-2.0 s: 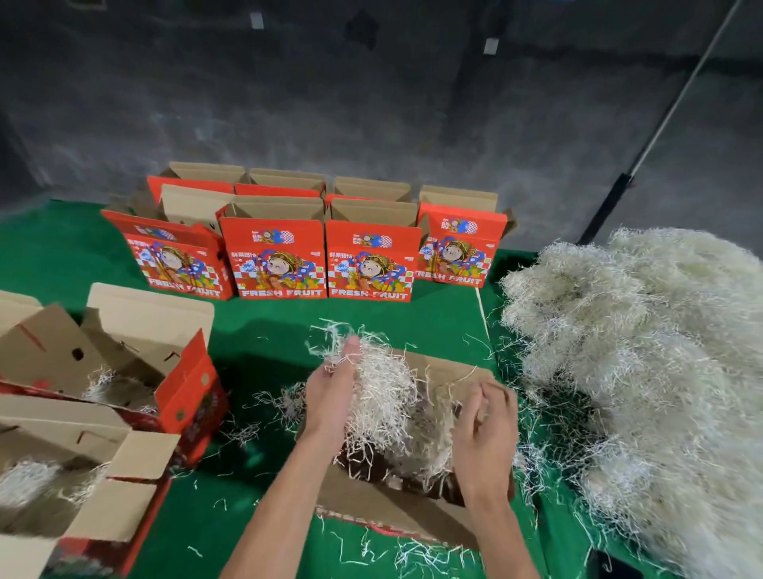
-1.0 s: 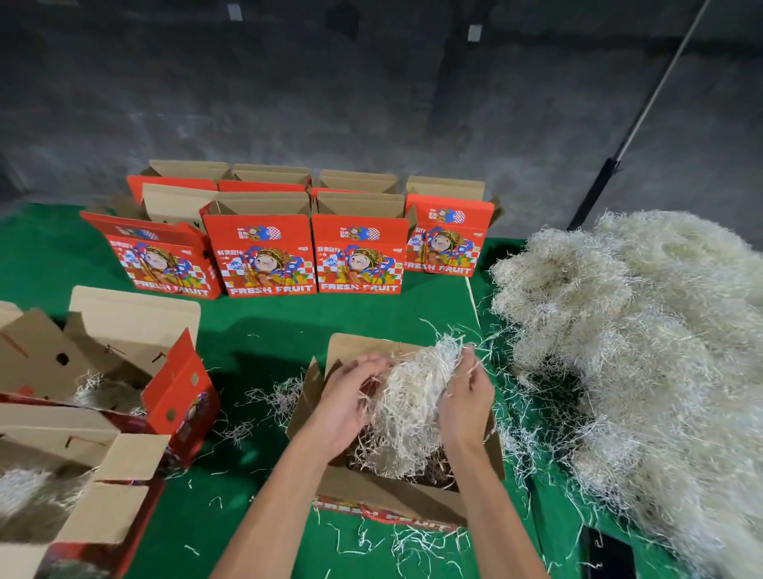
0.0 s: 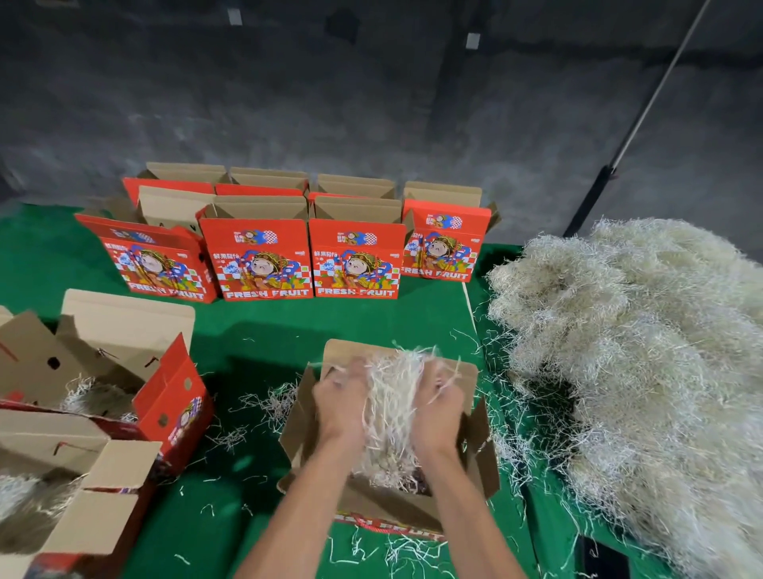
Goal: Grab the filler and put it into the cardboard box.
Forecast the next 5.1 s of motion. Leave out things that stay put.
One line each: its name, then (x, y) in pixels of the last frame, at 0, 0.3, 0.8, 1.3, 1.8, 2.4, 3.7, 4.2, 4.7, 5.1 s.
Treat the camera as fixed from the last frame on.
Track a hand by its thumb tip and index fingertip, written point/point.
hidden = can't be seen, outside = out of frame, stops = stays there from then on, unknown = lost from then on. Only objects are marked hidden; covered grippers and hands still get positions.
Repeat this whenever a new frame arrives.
bunch of white shredded paper filler: (391, 415) (392, 415) (399, 416) (399, 420) (404, 436) (400, 425) (374, 373) (401, 394) (390, 420) (391, 428)
left hand: (351, 369)/(362, 376) (357, 355)/(354, 389) (331, 346)/(336, 379) (369, 352)/(361, 369) (403, 333)/(398, 381) (385, 338)/(383, 381) (346, 302)/(357, 297) (347, 345)/(359, 358) (341, 370)/(335, 387) (316, 363)/(318, 397)
right hand: (431, 362)/(417, 384) (439, 357)/(426, 389) (475, 358)/(460, 374) (456, 343)/(445, 383) (423, 330)/(418, 376) (431, 351)/(425, 395) (378, 448)/(395, 400) (391, 410)/(422, 391) (412, 412)/(423, 443) (443, 417)/(447, 445)

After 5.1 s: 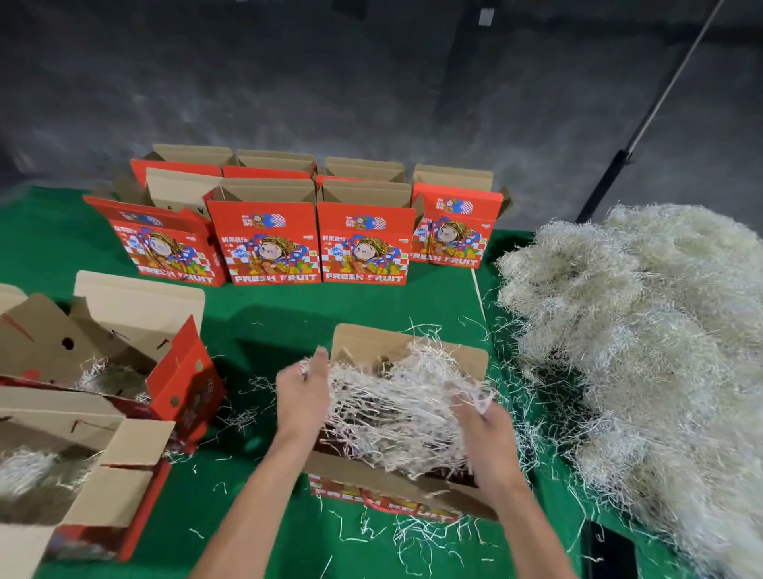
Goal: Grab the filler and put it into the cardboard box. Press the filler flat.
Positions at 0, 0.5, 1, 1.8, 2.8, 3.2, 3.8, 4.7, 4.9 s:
bunch of white shredded paper filler: (401, 412) (405, 428) (410, 456) (392, 462) (384, 465) (380, 460) (388, 448) (386, 461) (385, 454)
left hand: (326, 346)/(328, 380) (364, 387)/(358, 382) (381, 440)/(388, 429) (340, 438)/(346, 437) (356, 449)/(382, 433) (333, 452)/(349, 433) (358, 450)/(364, 444) (333, 459)/(343, 449) (349, 444)/(354, 435)
right hand: (453, 401)/(457, 429) (455, 408)/(457, 390) (415, 435)/(412, 430) (435, 438)/(430, 445) (397, 471)/(383, 436) (413, 491)/(392, 434) (403, 440)/(402, 443) (423, 457)/(427, 446) (423, 455)/(415, 449)

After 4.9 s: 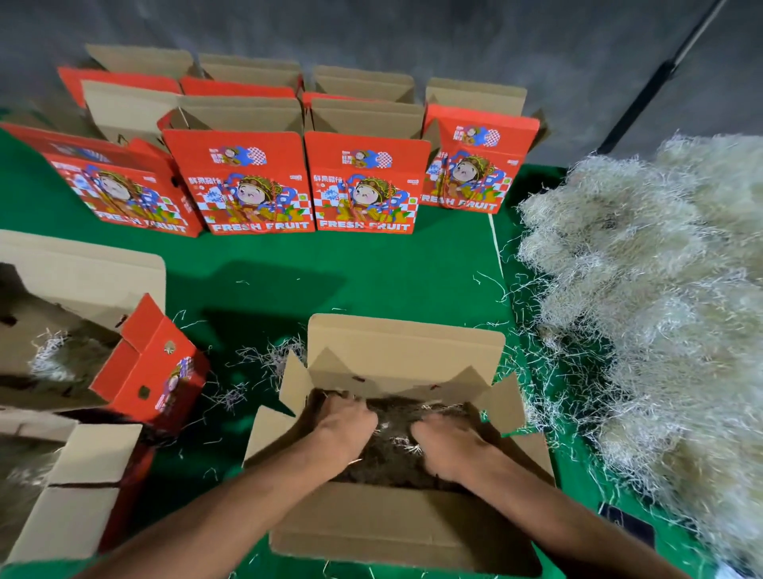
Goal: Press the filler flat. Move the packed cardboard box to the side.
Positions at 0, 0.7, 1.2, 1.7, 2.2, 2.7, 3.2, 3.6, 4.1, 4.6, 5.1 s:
red cardboard fruit box: (402, 444) (402, 444) (402, 444) (402, 444) (402, 444) (402, 444) (402, 444) (402, 444) (402, 444) (398, 459) (405, 373)
bunch of white shredded paper filler: (393, 444) (386, 448) (386, 454) (395, 455) (392, 454) (391, 451) (388, 450) (390, 447) (393, 445) (390, 440) (402, 372)
left hand: (352, 434)/(358, 420) (335, 444)/(345, 410) (336, 452)/(341, 437) (358, 447)/(374, 424) (333, 454)/(368, 414) (329, 456)/(336, 429) (336, 445)/(342, 422) (354, 440)/(358, 430) (340, 467)/(340, 459) (337, 457)/(336, 440) (378, 346)/(373, 324)
right hand: (437, 447)/(426, 437) (400, 446)/(412, 426) (395, 494)/(400, 469) (425, 429)/(414, 415) (426, 472)/(419, 430) (430, 488)/(436, 480) (436, 442)/(439, 423) (408, 451)/(419, 435) (419, 492)/(427, 475) (438, 454)/(428, 426) (443, 354)/(437, 332)

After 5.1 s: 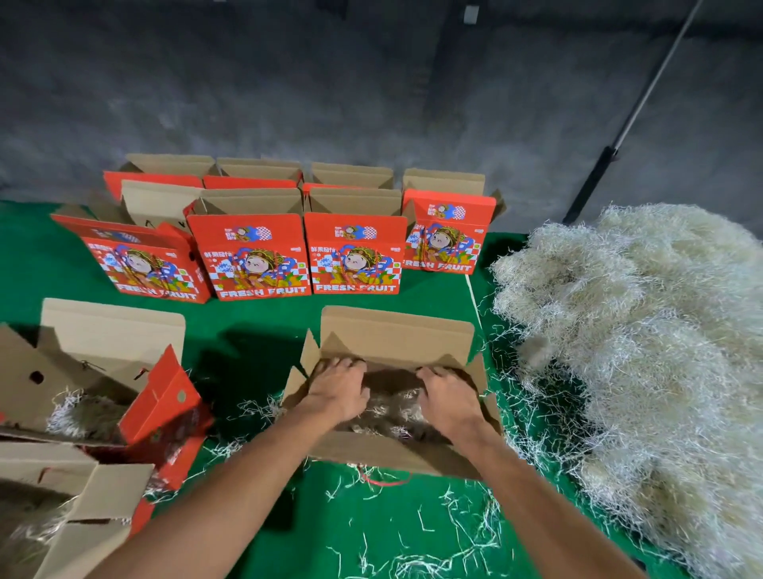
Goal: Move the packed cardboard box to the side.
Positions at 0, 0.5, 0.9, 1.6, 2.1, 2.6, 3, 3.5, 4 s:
red cardboard fruit box: (389, 400) (391, 391) (363, 371) (213, 300) (105, 299) (64, 298) (49, 295) stops
bunch of white shredded paper filler: (391, 413) (433, 404) hidden hidden hidden hidden (71, 321) (71, 321) hidden
red cardboard fruit box: (252, 248) (252, 248) (252, 248) (252, 248) (252, 248) (252, 248) (250, 239) (258, 267) (311, 341)
left hand: (368, 386)/(363, 367) (437, 457)/(426, 402) (360, 379)/(365, 388) (229, 312)/(249, 310) (155, 284)/(158, 292) (154, 256)/(160, 254) (217, 225)/(231, 211) (226, 243)/(234, 225) (288, 329)/(290, 327)
right hand: (424, 390)/(419, 372) (465, 369)/(471, 370) (438, 355)/(439, 354) (293, 291)/(293, 304) (183, 295)/(188, 299) (169, 272)/(159, 269) (257, 227)/(248, 208) (259, 243)/(250, 237) (320, 322)/(312, 322)

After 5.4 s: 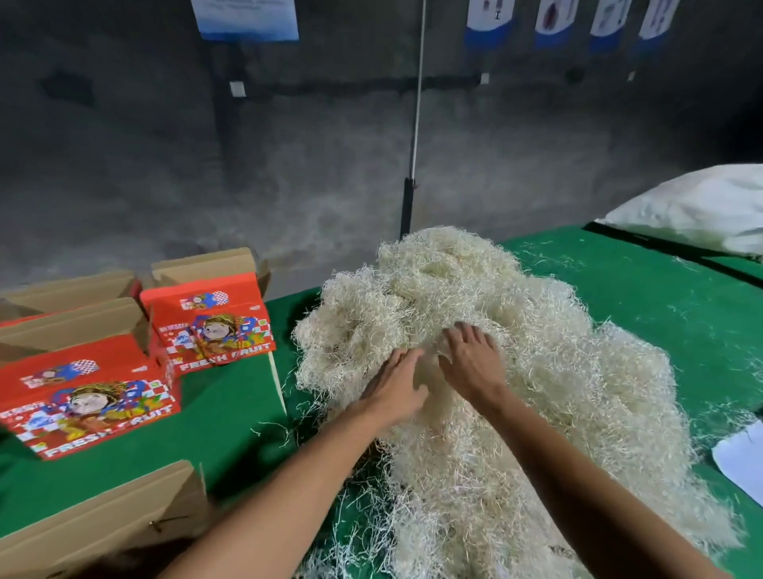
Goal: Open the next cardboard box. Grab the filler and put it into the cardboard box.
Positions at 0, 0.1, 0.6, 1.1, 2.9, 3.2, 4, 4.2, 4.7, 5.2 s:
red cardboard fruit box: (101, 537) (101, 537) (101, 537) (101, 537) (101, 537) (101, 537) (101, 537) (101, 537) (101, 537) outside
bunch of white shredded paper filler: hidden hidden (448, 352) (327, 319) outside (11, 372) outside outside (16, 542) outside
left hand: (425, 391)/(427, 347) (433, 376)/(435, 338) (420, 369)/(422, 335) (320, 346)/(305, 327) outside outside outside outside outside outside
right hand: (442, 352)/(445, 325) (452, 342)/(458, 315) (467, 331)/(458, 321) (348, 294)/(315, 265) unknown

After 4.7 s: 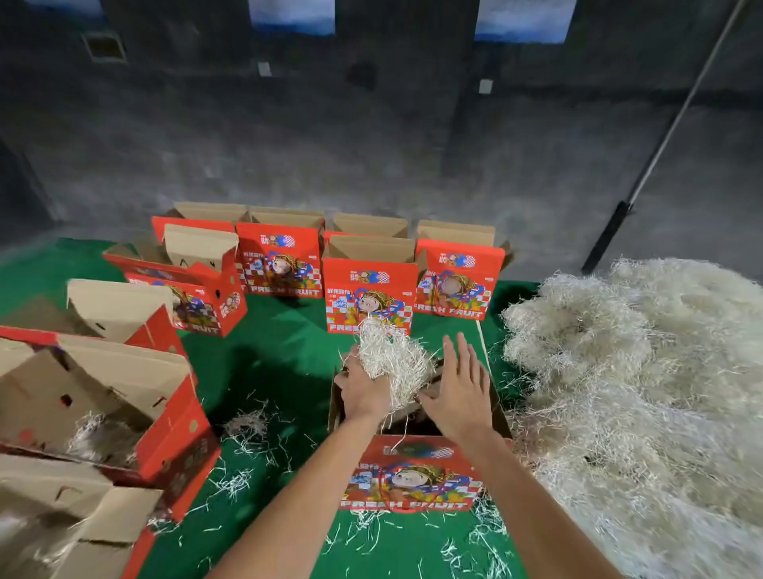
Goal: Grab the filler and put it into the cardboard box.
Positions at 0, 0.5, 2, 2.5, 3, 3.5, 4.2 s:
red cardboard fruit box: (417, 451) (418, 469) (415, 385) stops
bunch of white shredded paper filler: (393, 363) (408, 432) (363, 410) (414, 315) (416, 278) (427, 263) (434, 265)
left hand: (382, 377)/(353, 349) (377, 475)/(384, 411) (352, 408)/(342, 403) (407, 342)/(394, 332) (403, 251)/(390, 277) (399, 246)/(411, 254) (393, 242)/(405, 247)
right hand: (419, 394)/(448, 340) (413, 461)/(429, 434) (416, 396)/(418, 403) (408, 313)/(431, 313) (425, 278)/(423, 277) (456, 250)/(438, 259) (469, 241)/(463, 239)

